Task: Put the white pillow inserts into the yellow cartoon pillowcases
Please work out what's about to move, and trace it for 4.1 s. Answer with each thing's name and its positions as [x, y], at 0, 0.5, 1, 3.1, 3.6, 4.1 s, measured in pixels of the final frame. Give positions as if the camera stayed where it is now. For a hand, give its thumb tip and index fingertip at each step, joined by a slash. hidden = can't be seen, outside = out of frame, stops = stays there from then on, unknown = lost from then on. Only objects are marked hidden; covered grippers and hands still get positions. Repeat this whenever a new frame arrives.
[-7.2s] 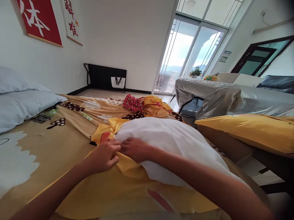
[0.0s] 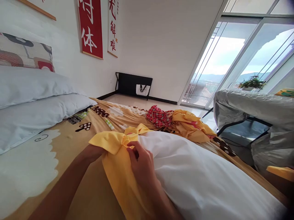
yellow cartoon pillowcase: [123, 168] [122, 173] [122, 172] [125, 159] [127, 172] [127, 173]
left hand: [116, 145]/[115, 140] [113, 132]/[116, 132] [107, 146]/[113, 135] unknown
right hand: [130, 148]/[127, 146] [128, 163]/[121, 164] [119, 144]/[118, 148] [123, 219]/[127, 219] [116, 133]/[112, 131] [124, 129]/[123, 130]

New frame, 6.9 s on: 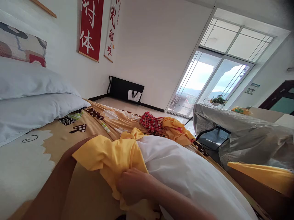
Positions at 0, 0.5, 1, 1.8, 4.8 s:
yellow cartoon pillowcase: [119, 162] [123, 175] [127, 169] [128, 168] [132, 175]
right hand: [121, 205]/[121, 196] [118, 148]/[115, 145] [123, 137]/[126, 141] [124, 134]/[125, 134] [127, 140]/[133, 144]

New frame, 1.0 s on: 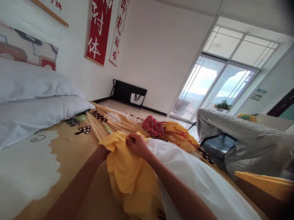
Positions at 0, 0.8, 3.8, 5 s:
yellow cartoon pillowcase: [131, 173] [132, 172] [137, 179] [134, 182]
right hand: [127, 140]/[130, 144] [128, 138]/[129, 137] [132, 143]/[138, 147] [126, 150]/[121, 147]

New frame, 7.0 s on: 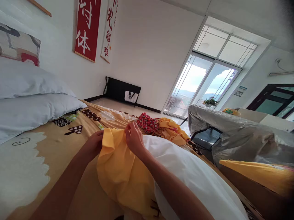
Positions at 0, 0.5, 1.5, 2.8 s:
left hand: [112, 138]/[114, 134] [110, 136]/[111, 132] [119, 135]/[117, 131] [115, 137]/[111, 136]
right hand: [127, 129]/[126, 131] [116, 137]/[119, 140] [122, 132]/[122, 134] [117, 140]/[117, 142]

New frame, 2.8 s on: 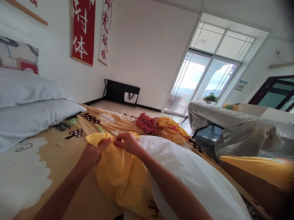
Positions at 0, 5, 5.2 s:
yellow cartoon pillowcase: [123, 174] [132, 178] [134, 176]
left hand: [112, 138]/[109, 137] [50, 164]/[48, 164] [86, 190]/[90, 187]
right hand: [115, 141]/[115, 143] [142, 147]/[141, 149] [151, 148]/[150, 151]

